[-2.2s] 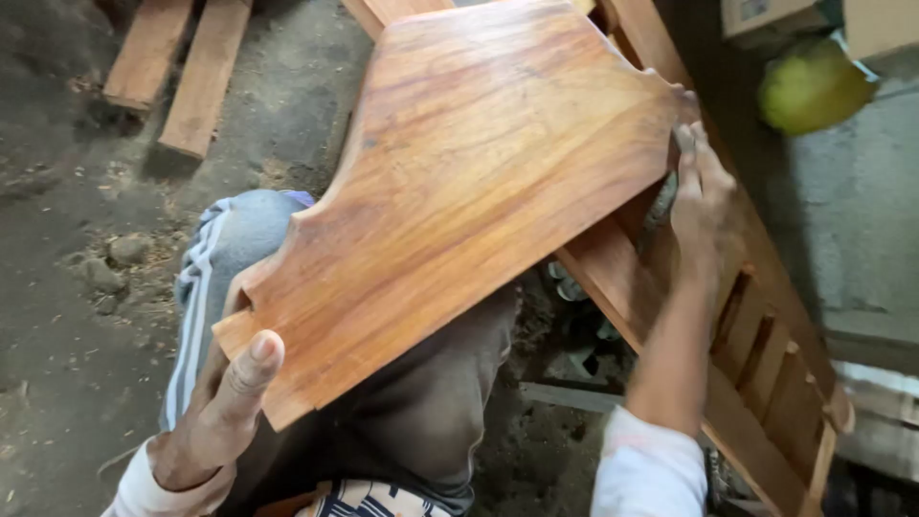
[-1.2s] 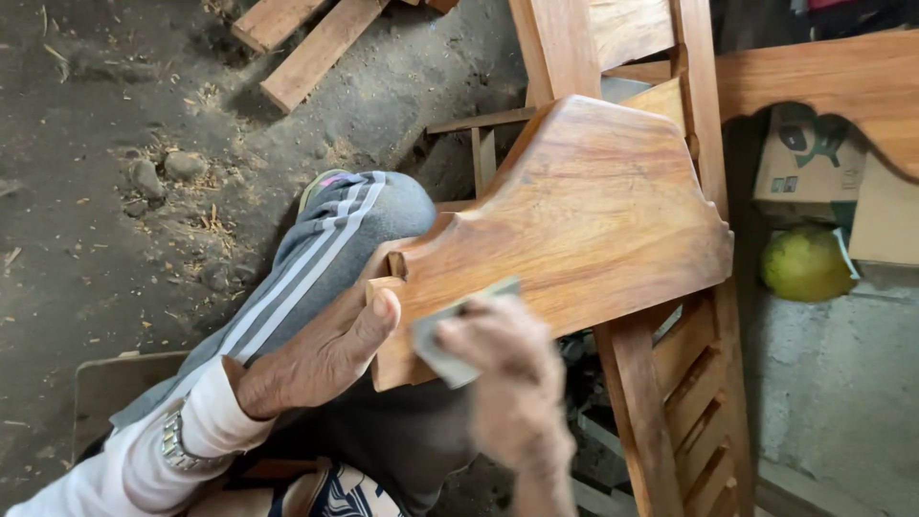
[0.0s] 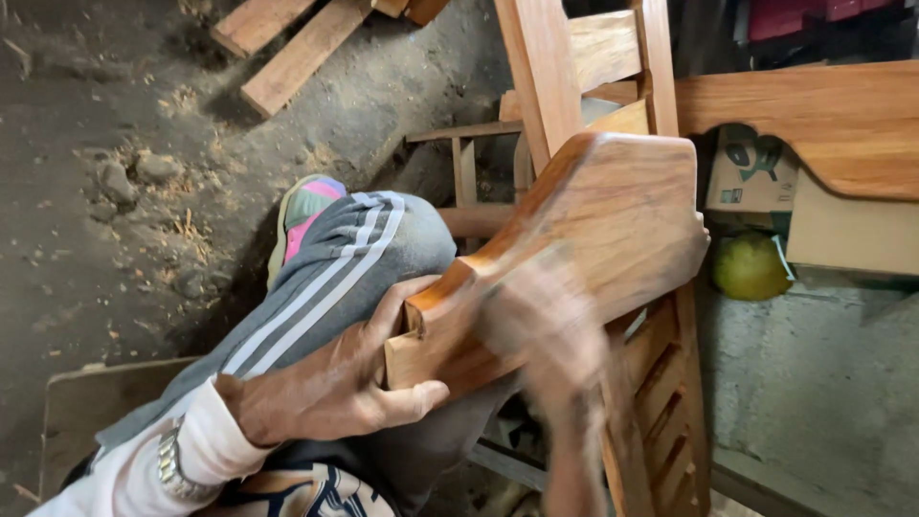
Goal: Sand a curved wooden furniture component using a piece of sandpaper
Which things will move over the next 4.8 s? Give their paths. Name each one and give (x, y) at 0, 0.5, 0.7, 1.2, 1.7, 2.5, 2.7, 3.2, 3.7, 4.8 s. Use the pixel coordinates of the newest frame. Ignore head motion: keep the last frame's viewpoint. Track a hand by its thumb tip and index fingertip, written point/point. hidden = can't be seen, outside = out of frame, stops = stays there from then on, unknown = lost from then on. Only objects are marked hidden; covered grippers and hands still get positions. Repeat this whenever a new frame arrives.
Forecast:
curved wooden panel: (582, 237) (597, 239) (574, 247) (584, 292) (552, 293) (562, 296) (566, 290) (560, 290) (553, 282) (565, 281)
gray folded sandpaper: (517, 294) (513, 276) (470, 313) (570, 265) (657, 222) (577, 199) (645, 178) (643, 146) (672, 191) (673, 185)
left hand: (442, 396)/(443, 277) (441, 402)/(457, 295) (437, 410)/(446, 291) (436, 432)/(470, 342) (413, 436)/(430, 377) (492, 336)/(483, 279) (509, 224)/(521, 217) (523, 219)/(522, 192) (531, 224)/(520, 180) (533, 228)/(525, 184)
right hand: (525, 332)/(526, 291) (526, 318)/(505, 297) (504, 329)/(489, 295) (700, 261)/(704, 236) (645, 254)/(650, 227) (593, 241)/(568, 223) (635, 194)/(618, 179) (628, 173)/(620, 147) (656, 230)/(661, 200) (678, 217)/(672, 182)

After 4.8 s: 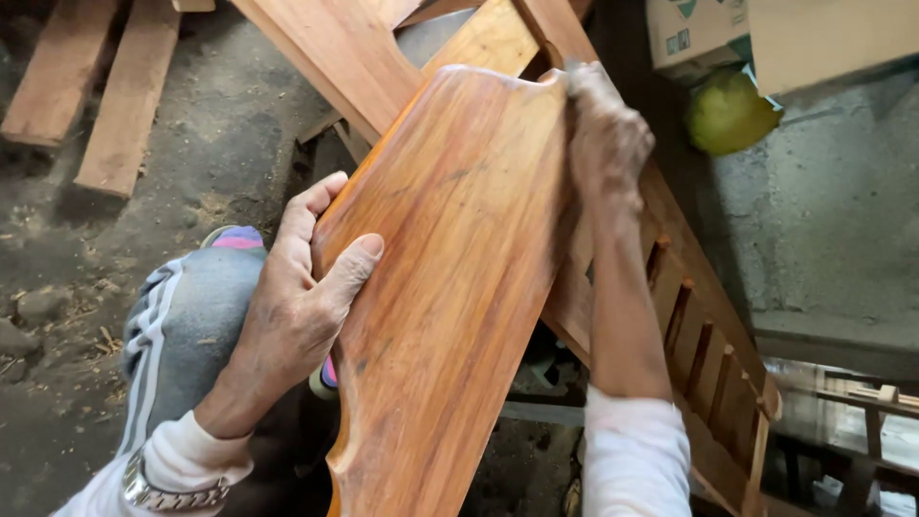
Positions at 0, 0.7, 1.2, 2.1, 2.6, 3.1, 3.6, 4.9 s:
curved wooden panel: (448, 280) (449, 300) (464, 292) (462, 319) (473, 358) (431, 372) (409, 356) (366, 444)
gray folded sandpaper: (579, 75) (537, 203) (514, 319) (541, 244) (541, 327) (508, 357) (419, 431) (357, 425)
left hand: (373, 241)/(353, 181) (366, 243)/(360, 177) (400, 189)/(391, 213) (420, 451)/(369, 386) (415, 497)/(396, 427) (348, 516)/(344, 448) (345, 494)/(340, 447) (340, 512)/(333, 476)
right hand: (598, 112)/(577, 70) (544, 225)/(525, 198) (527, 353)/(520, 326) (544, 281)/(542, 242) (532, 353)/(542, 323) (503, 383)/(508, 358) (419, 435)/(405, 430) (346, 409)/(320, 427)

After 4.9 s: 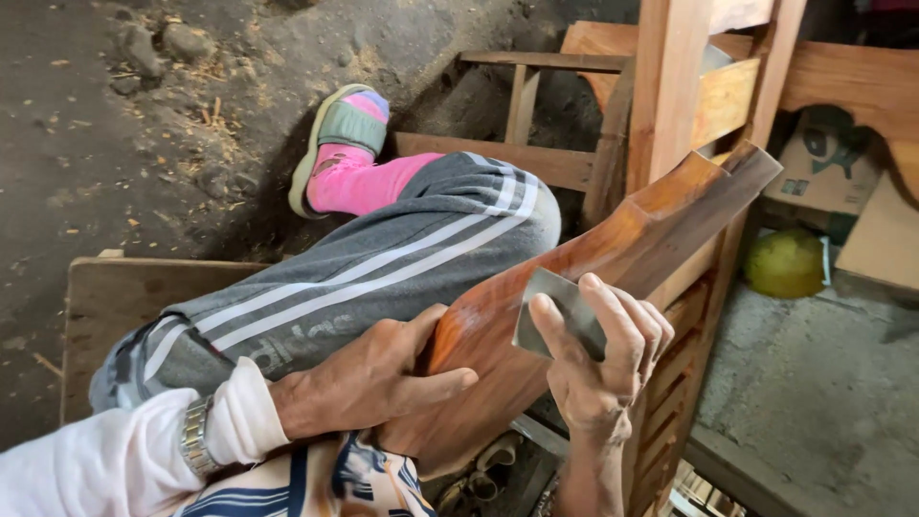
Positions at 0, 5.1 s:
curved wooden panel: (510, 337) (576, 299)
gray folded sandpaper: (560, 316) (521, 342)
left hand: (471, 377)/(453, 349) (490, 381)/(465, 340)
right hand: (540, 300)/(538, 300) (535, 346)/(512, 327)

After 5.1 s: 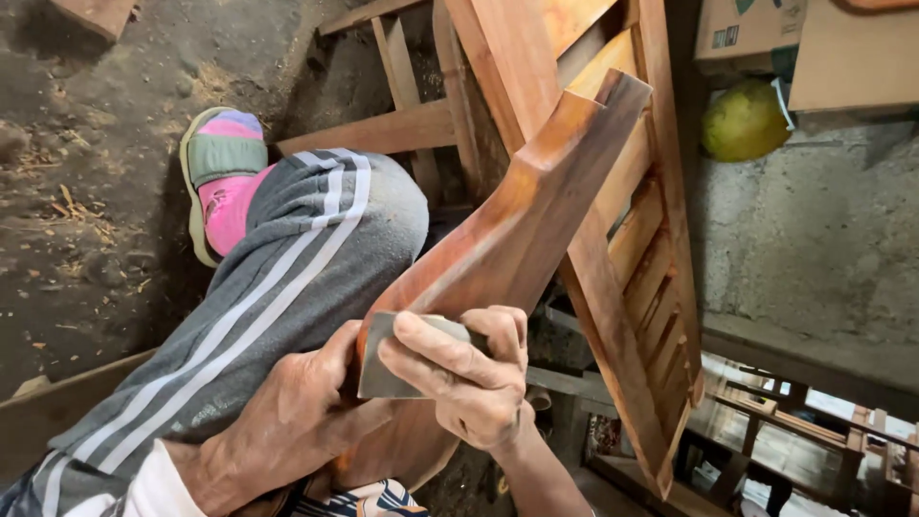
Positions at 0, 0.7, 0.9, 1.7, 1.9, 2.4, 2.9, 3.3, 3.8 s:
curved wooden panel: (481, 273) (464, 296) (462, 299) (443, 349) (451, 312) (438, 349) (485, 257) (479, 267) (477, 262)
gray folded sandpaper: (409, 356) (529, 236) (530, 231) (431, 281) (494, 238) (427, 257) (397, 300) (379, 337) (383, 332)
left hand: (407, 400)/(377, 360) (399, 402)/(393, 354) (400, 406)/(388, 363) (402, 403)/(388, 349) (402, 402)/(387, 352) (401, 402)/(388, 345) (400, 404)/(392, 353) (408, 406)/(395, 334) (404, 403)/(396, 346)
right hand: (427, 355)/(395, 343) (502, 255)/(519, 214) (514, 263)/(525, 215) (477, 295)/(456, 275) (497, 286)/(479, 251) (466, 318)/(431, 280) (398, 353)/(394, 311) (396, 379)/(392, 342) (394, 337)/(379, 320)

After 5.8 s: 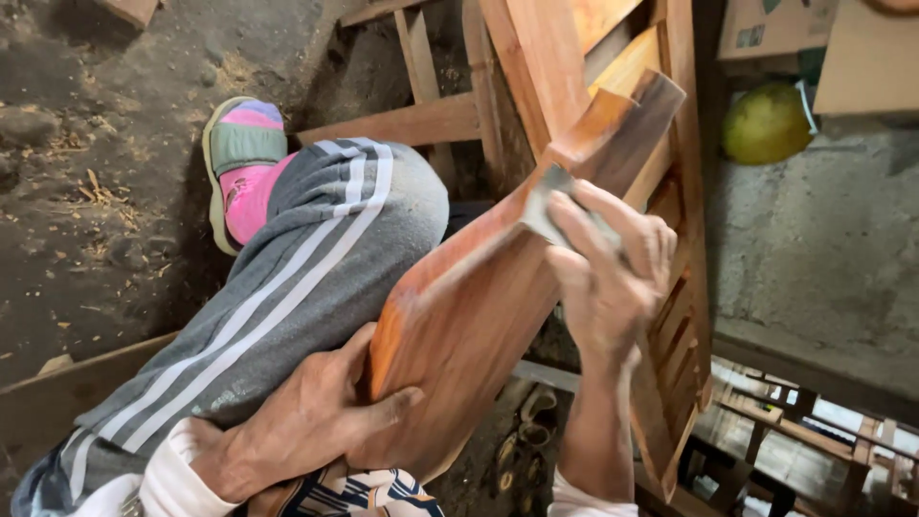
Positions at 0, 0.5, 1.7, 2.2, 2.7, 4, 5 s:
curved wooden panel: (488, 294) (482, 289) (486, 292) (481, 294) (489, 306) (468, 301) (530, 249)
gray folded sandpaper: (563, 213) (590, 258) (571, 222) (600, 229) (653, 280) (514, 269) (662, 256)
left hand: (415, 396)/(397, 359) (410, 397)/(400, 348) (413, 395)/(400, 346) (409, 395)/(403, 350) (416, 401)/(404, 335) (415, 392)/(402, 351) (470, 302)/(510, 246)
right hand: (559, 238)/(556, 216) (651, 283)/(593, 237) (704, 332)/(716, 351) (681, 295)/(662, 276) (693, 296)/(702, 296) (490, 284)/(528, 240) (653, 284)/(605, 236)

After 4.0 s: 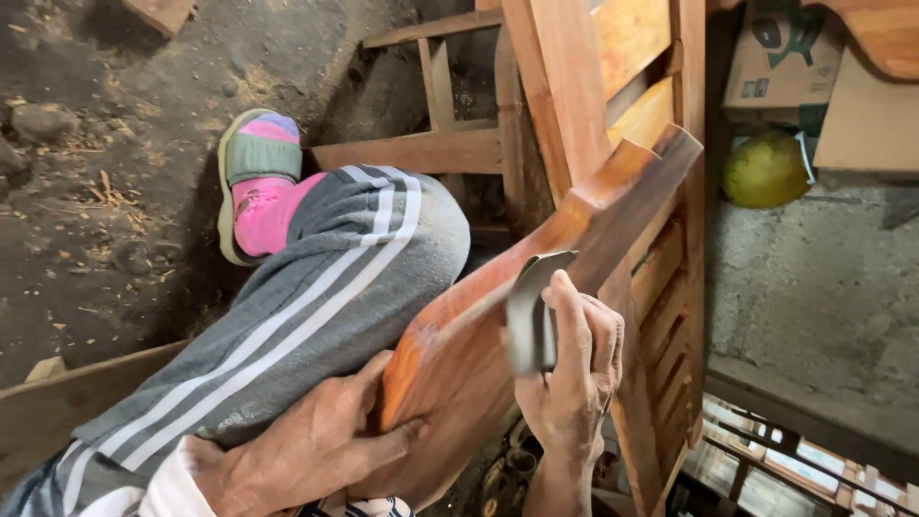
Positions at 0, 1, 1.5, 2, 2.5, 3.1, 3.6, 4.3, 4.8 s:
curved wooden panel: (481, 337) (549, 293) (523, 301) (549, 300) (497, 329) (497, 319) (481, 316) (481, 323) (479, 333)
gray folded sandpaper: (534, 313) (677, 308) (613, 295) (605, 277) (570, 287) (569, 296) (521, 310) (528, 319) (561, 343)
left hand: (423, 428)/(411, 384) (489, 343)/(532, 291) (481, 300)/(476, 229) (523, 302)/(532, 230) (568, 250)/(614, 204) (444, 417)/(465, 330) (436, 411)/(483, 315) (432, 410)/(456, 302) (431, 438)/(464, 311)
right hand: (509, 327)/(550, 286) (667, 336)/(620, 283) (617, 323)/(645, 305) (588, 324)/(590, 319) (521, 329)/(553, 305) (537, 319)/(591, 276) (495, 339)/(530, 299) (518, 315)/(581, 263) (572, 325)/(612, 295)

